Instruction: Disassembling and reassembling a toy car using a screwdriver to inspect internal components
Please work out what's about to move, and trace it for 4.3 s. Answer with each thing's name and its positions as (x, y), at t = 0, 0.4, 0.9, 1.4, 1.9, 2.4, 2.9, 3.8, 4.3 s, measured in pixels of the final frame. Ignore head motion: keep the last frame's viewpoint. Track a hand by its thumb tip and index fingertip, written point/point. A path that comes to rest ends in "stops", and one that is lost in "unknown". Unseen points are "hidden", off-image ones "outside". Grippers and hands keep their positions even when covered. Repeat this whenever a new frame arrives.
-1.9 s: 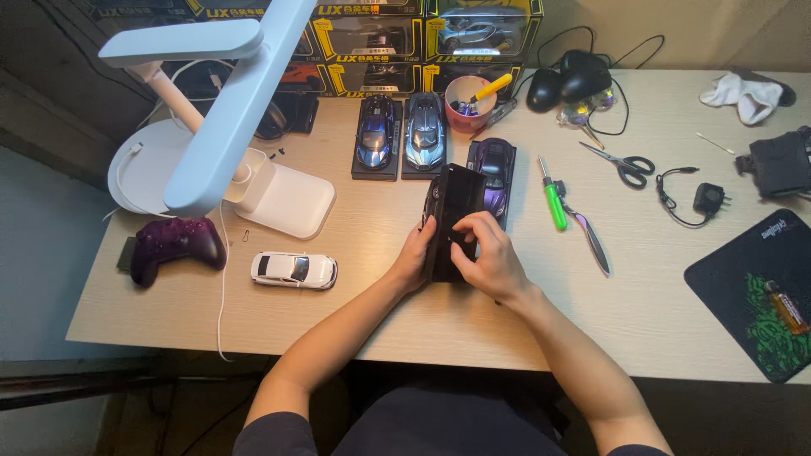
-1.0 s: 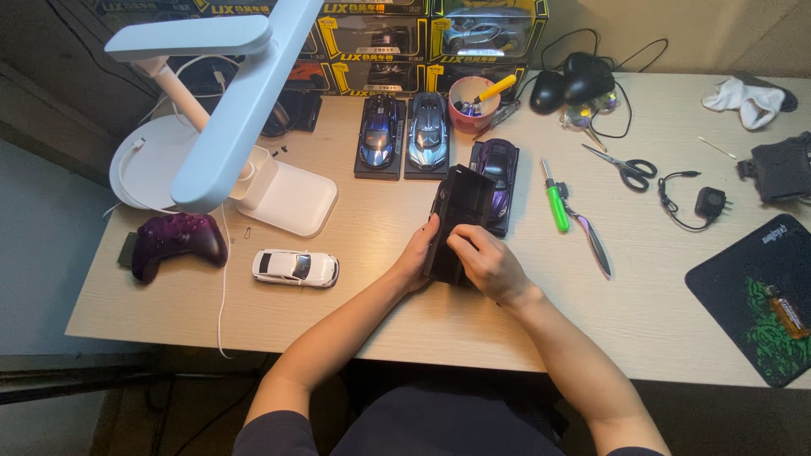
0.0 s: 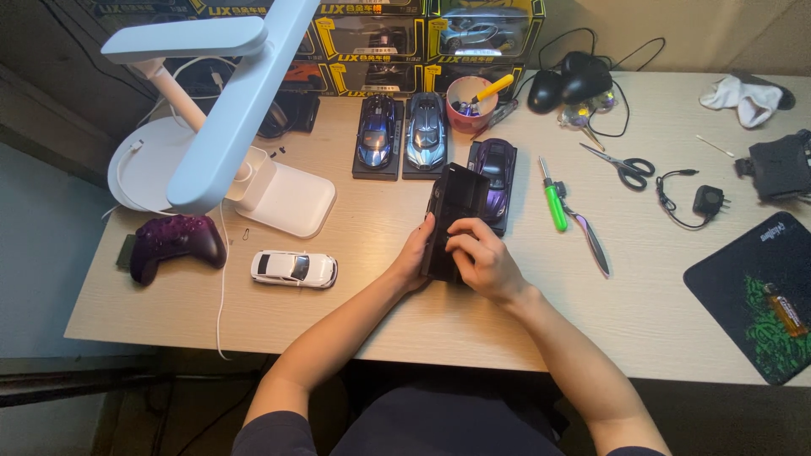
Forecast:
black plastic display base: (457, 217) (457, 218) (459, 220) (454, 218) (445, 220) (456, 230) stops
left hand: (434, 211)/(453, 223) (436, 210)/(456, 222) (439, 211)/(456, 224) (427, 209)/(461, 219) (415, 206)/(457, 212) (426, 215)/(465, 221) stops
right hand: (453, 241)/(449, 246) (447, 242)/(450, 243) (450, 237)/(449, 236) (449, 240)/(447, 243) (459, 233)/(460, 232) (471, 219)/(471, 216) (478, 223)/(474, 227) (473, 221)/(469, 221) (466, 222)/(482, 223)

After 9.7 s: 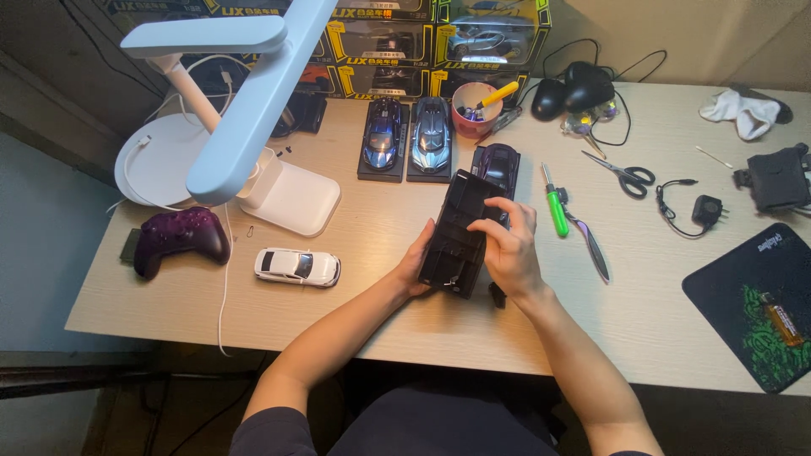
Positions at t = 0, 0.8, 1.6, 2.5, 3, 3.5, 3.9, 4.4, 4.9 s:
black plastic display base: (460, 233) (458, 231) (458, 232) (459, 234) (458, 234) (455, 232) (454, 227) (450, 242) (406, 247)
black toy car: hidden hidden hidden hidden hidden hidden hidden (381, 188) (367, 205)
left hand: (431, 219)/(471, 230) (428, 216)/(470, 225) (432, 216)/(471, 226) (433, 219)/(470, 229) (431, 217)/(468, 226) (425, 216)/(467, 224) (422, 215)/(461, 216) (368, 183)/(398, 180) (337, 200)/(384, 195)
right hand: (490, 220)/(472, 228) (477, 223)/(479, 218) (478, 219)/(482, 223) (473, 222)/(473, 224) (473, 227)/(474, 228) (482, 222)/(486, 213) (474, 230)/(482, 218) (474, 240)/(474, 233) (418, 250)/(426, 227)

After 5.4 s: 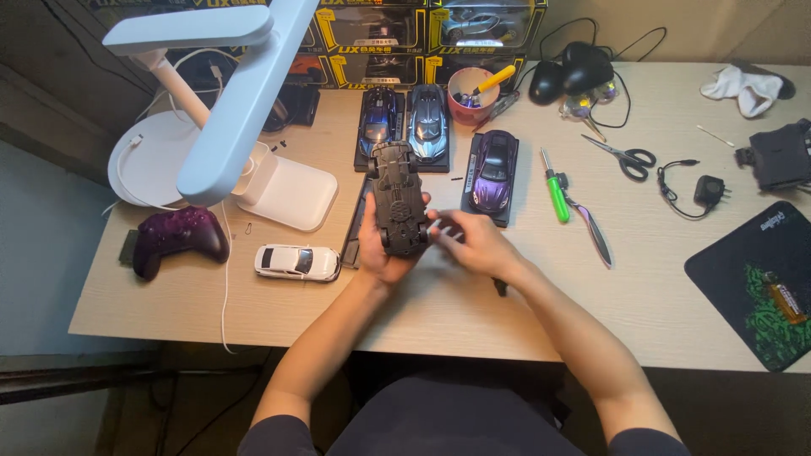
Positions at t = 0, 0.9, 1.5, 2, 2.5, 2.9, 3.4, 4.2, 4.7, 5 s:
black toy car: (398, 199) (455, 229) (439, 221) stops
green-handled screwdriver: (556, 194) (585, 150) (457, 197) (453, 198) (450, 210) (453, 208) (459, 205) stops
left hand: (368, 191)/(418, 189) (429, 217)/(476, 227) (412, 209)/(454, 220) (411, 209)/(454, 219) (415, 209)/(455, 220) stops
right hand: (437, 238)/(433, 217) (601, 159)/(609, 155) (458, 188)/(460, 182) (453, 194)/(455, 186) (448, 204)/(463, 206) (446, 210)/(458, 201) (457, 186)/(474, 188) (464, 198)/(468, 182) (461, 186)/(472, 187) (449, 189)/(468, 188)

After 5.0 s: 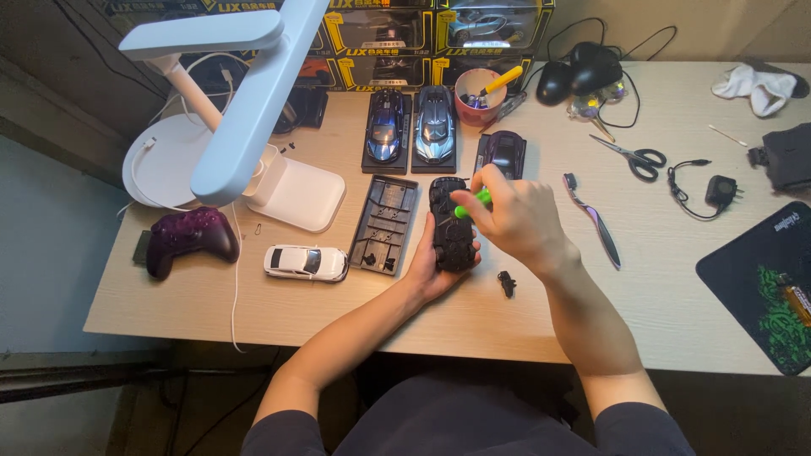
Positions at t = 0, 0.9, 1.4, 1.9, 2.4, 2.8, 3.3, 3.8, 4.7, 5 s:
green-handled screwdriver: (468, 205) (472, 205) (470, 211) (470, 207) (467, 208) (470, 193) (457, 224) (455, 224) (463, 207) (462, 208)
right hand: (458, 191)/(478, 190) (470, 185)/(482, 184) (472, 212)/(476, 187) (472, 200)/(476, 188) (460, 202)/(474, 192) (473, 181)/(474, 175) (439, 228)/(453, 227) (449, 225)/(455, 221) (456, 199)/(463, 198) (454, 200)/(464, 202)

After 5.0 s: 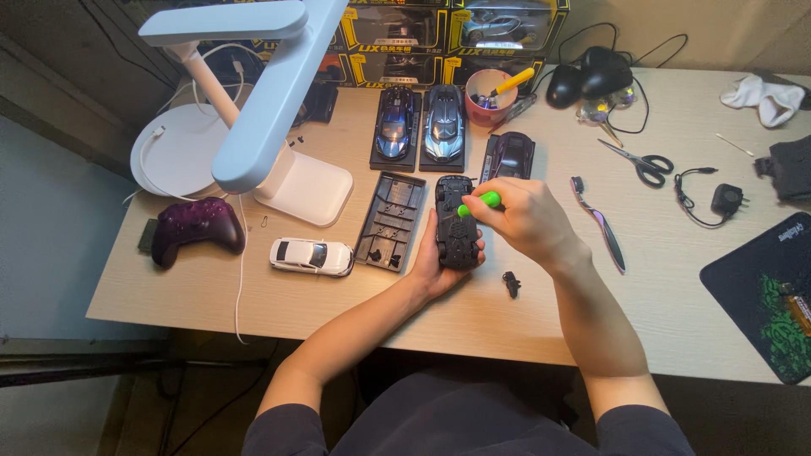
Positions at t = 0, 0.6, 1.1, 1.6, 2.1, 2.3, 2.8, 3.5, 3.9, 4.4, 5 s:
green-handled screwdriver: (473, 206) (477, 205) (478, 206) (481, 203) (483, 205) (488, 205) (478, 207) (483, 205) (496, 181) (465, 218) hidden
left hand: (430, 207)/(473, 223) (432, 207)/(473, 223) (437, 209)/(477, 226) (442, 209)/(481, 222) (444, 208)/(483, 224) (446, 208)/(484, 224) (439, 205)/(477, 221) (435, 205)/(476, 221) (438, 205)/(478, 222) stops
right hand: (466, 197)/(475, 200) (484, 203)/(488, 189) (477, 189)/(482, 173) (472, 209)/(491, 180) (492, 204)/(498, 180) (488, 195)/(497, 186) (470, 214)/(488, 195) (480, 196)/(493, 191) (483, 185)/(476, 179) (450, 220)/(459, 218) (403, 192)/(401, 185)

